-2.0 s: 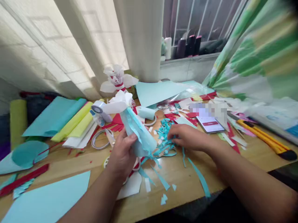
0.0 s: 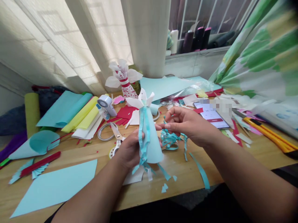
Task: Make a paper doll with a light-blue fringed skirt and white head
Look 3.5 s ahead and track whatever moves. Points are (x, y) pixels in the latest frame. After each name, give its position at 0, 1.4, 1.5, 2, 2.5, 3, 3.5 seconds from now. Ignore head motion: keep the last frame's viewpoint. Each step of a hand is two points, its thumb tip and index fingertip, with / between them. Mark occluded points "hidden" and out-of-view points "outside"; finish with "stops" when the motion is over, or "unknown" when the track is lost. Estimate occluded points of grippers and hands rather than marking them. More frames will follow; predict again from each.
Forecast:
light-blue paper cone doll with white top: (148, 132) (149, 133) (150, 133) (154, 133) stops
crinkled light-blue paper strip: (167, 133) (191, 127) (190, 127) (172, 133) (174, 136) (170, 138) (172, 138)
left hand: (146, 134)/(161, 129) (147, 133)/(158, 128) (148, 135)/(158, 127) (156, 139)/(159, 129) (156, 142)/(158, 131) (156, 142)/(157, 136) (158, 142)/(156, 133)
right hand: (163, 127)/(168, 122) (184, 118)/(177, 117) (183, 118)/(178, 119) (165, 120)/(169, 133) (165, 123)/(165, 131) (162, 122)/(168, 125) (161, 122)/(168, 127)

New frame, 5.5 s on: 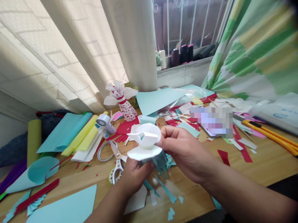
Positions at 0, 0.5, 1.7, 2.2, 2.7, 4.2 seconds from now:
light-blue paper cone doll with white top: (150, 147) (150, 153) (145, 158) (143, 156) (140, 151) (141, 149)
crinkled light-blue paper strip: (166, 160) (162, 161) (153, 161) (149, 157) (150, 149) hidden
left hand: (154, 163)/(152, 154) (154, 162)/(156, 152) (144, 160)/(152, 156) (142, 155)/(152, 153) (138, 150)/(147, 150) (139, 148)/(147, 143)
right hand: (153, 145)/(164, 145) (155, 138)/(164, 143) (158, 148)/(143, 145) (159, 150)/(142, 145) (159, 150)/(151, 147) (154, 158)/(149, 147)

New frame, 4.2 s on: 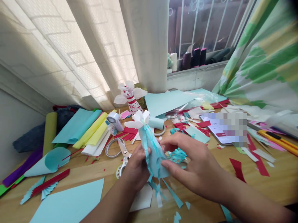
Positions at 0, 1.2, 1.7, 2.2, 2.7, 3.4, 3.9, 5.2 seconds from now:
light-blue paper cone doll with white top: (152, 149) (146, 143) (143, 140) (152, 152) (150, 150) (152, 151) (155, 153) (159, 151)
crinkled light-blue paper strip: hidden (174, 157) (171, 156) (173, 152) (182, 153) (173, 152) (173, 154) (172, 159)
left hand: (151, 147)/(157, 143) (145, 147)/(156, 139) (139, 143)/(152, 137) (148, 153)/(167, 141) (146, 150)/(168, 139) (150, 154)/(165, 137) (153, 155)/(164, 136) (161, 159)/(162, 153)
right hand: (166, 159)/(162, 147) (185, 158)/(182, 161) (176, 159)/(177, 161) (170, 145)/(175, 144) (186, 144)/(184, 147) (168, 138)/(166, 134) (166, 138)/(170, 143) (164, 139)/(172, 152)

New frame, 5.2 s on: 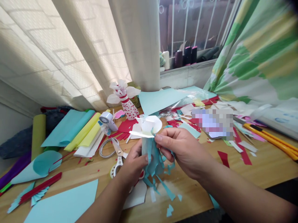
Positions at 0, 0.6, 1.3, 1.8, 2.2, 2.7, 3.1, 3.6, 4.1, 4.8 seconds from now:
crinkled light-blue paper strip: (161, 155) (161, 157) (160, 157) (159, 157) (160, 157) (159, 158) (161, 160) (162, 163) (163, 162) (161, 156)
left hand: (152, 156)/(154, 150) (152, 155)/(154, 136) (151, 155)/(154, 137) (151, 153)/(153, 138) (152, 154)/(153, 138) (152, 154)/(154, 138) (151, 154)/(153, 138) (152, 157)/(156, 144) (153, 161)/(158, 148) (150, 152)/(152, 144)
right hand: (154, 136)/(162, 148) (149, 141)/(161, 155) (153, 138)/(165, 153) (154, 141)/(163, 154) (155, 141)/(167, 155) (153, 142)/(166, 155) (156, 142)/(158, 140) (158, 141)/(159, 146) (156, 144)/(162, 135) (157, 146)/(158, 140)

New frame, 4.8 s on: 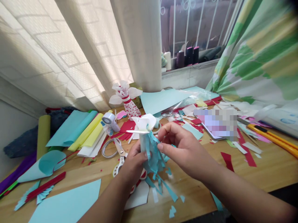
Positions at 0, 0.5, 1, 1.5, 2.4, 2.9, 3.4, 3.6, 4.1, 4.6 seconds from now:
crinkled light-blue paper strip: (164, 156) (166, 153) (168, 151) (163, 151) (160, 153) (161, 155) (162, 155) stops
right hand: (159, 147)/(160, 141) (162, 143)/(158, 141) (163, 143)/(154, 137) (162, 142)/(149, 137) (161, 147)/(150, 144) (163, 145)/(149, 134) (163, 143)/(148, 133) (162, 143)/(147, 133) (162, 142)/(148, 131) (161, 139)/(147, 131)

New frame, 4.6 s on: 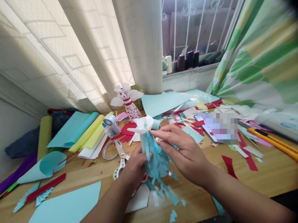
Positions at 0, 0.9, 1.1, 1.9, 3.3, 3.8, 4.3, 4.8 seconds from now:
light-blue paper cone doll with white top: (152, 149) (152, 144) (147, 140) (148, 139) (148, 141) (148, 141) (149, 142) (143, 137)
crinkled light-blue paper strip: hidden hidden hidden hidden (160, 153) (158, 156) (160, 152) (149, 164)
left hand: (153, 152)/(156, 149) (158, 153)/(154, 142) (152, 147)/(151, 142) (152, 147)/(152, 142) (157, 147)/(152, 140) (158, 147)/(152, 140) (157, 148)/(152, 139) (151, 144)/(145, 138)
right hand: (162, 142)/(149, 133) (161, 141)/(156, 138) (175, 129)/(166, 127) (192, 163)/(193, 167) (158, 143)/(154, 140) (156, 149)/(153, 140) (162, 143)/(163, 138) (151, 160)/(152, 158)

